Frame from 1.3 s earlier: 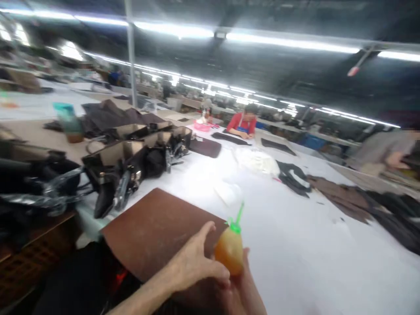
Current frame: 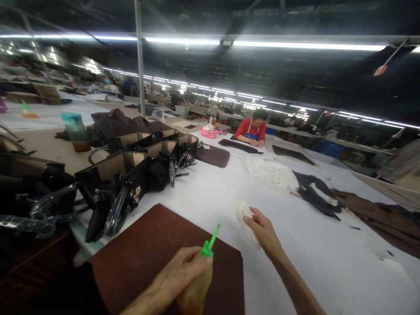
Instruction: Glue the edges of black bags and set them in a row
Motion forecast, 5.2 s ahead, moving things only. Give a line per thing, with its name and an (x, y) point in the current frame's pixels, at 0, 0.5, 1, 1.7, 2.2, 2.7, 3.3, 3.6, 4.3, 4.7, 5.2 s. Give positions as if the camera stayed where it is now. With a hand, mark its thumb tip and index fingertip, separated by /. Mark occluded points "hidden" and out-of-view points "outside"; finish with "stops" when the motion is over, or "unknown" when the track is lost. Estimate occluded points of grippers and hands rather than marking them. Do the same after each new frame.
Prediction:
glue bottle with green nozzle: (197, 282) (187, 301) outside outside outside outside outside outside outside outside outside
white tissue: (245, 219) (242, 273) (217, 273) (225, 296) outside outside outside outside outside (198, 300) (180, 301)
right hand: (245, 215)/(242, 210) (250, 249)/(240, 231) (237, 300)/(217, 272) (208, 304)/(197, 294) outside outside outside (235, 303)/outside outside/(191, 293) outside/(190, 314) outside/(223, 276)

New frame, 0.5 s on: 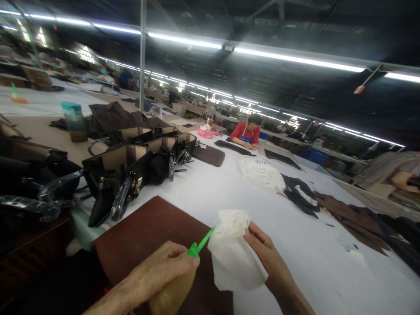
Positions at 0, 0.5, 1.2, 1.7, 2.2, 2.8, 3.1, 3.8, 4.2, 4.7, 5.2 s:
glue bottle with green nozzle: (184, 278) (173, 296) outside outside (153, 297) outside outside (137, 313) outside outside outside
white tissue: (234, 249) (216, 245) (223, 258) outside outside (223, 286) (232, 303) (191, 290) (203, 263) (187, 263) (190, 257)
right hand: (242, 231)/(234, 218) (230, 267)/(216, 245) (208, 268)/(199, 261) outside (194, 299)/outside (238, 286)/(237, 303) (230, 267)/(225, 280) (194, 311)/(192, 263) (204, 296)/(193, 276) (213, 301)/(220, 248) outside/(187, 285)

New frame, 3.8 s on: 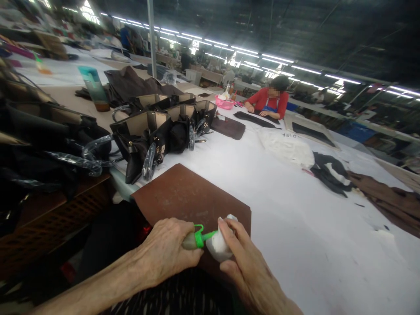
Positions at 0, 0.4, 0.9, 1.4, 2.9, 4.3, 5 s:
glue bottle with green nozzle: (172, 247) (177, 249) (174, 268) (178, 287) (166, 246) (272, 180) (272, 180)
white tissue: (222, 241) (233, 222) (219, 220) (221, 215) (253, 242) (297, 164) (286, 172)
left hand: (197, 250)/(191, 252) (198, 249)/(193, 247) (197, 258)/(188, 266) (196, 277)/(177, 279) (190, 241)/(191, 230) unknown
right hand: (223, 255)/(220, 220) (231, 246)/(222, 230) (245, 252)/(249, 211) (220, 263)/(217, 236) (276, 223)/(276, 207) (296, 157)/(298, 156) (322, 155)/(341, 151)

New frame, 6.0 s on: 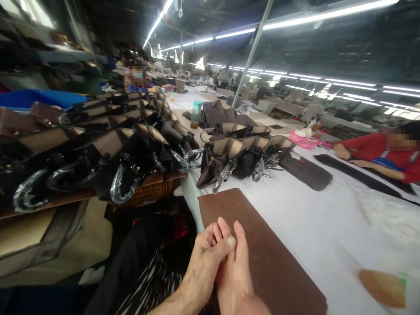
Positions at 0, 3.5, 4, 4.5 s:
right hand: (251, 266)/(233, 221) (194, 217)/(198, 201) (192, 217)/(196, 201) (112, 300)/(109, 254)

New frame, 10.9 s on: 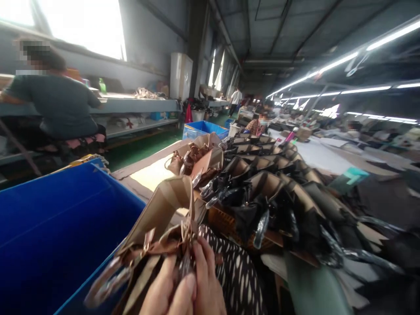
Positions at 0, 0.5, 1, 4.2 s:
brown handbag with wrapped handles: (161, 249) (180, 264) (201, 279) (226, 280)

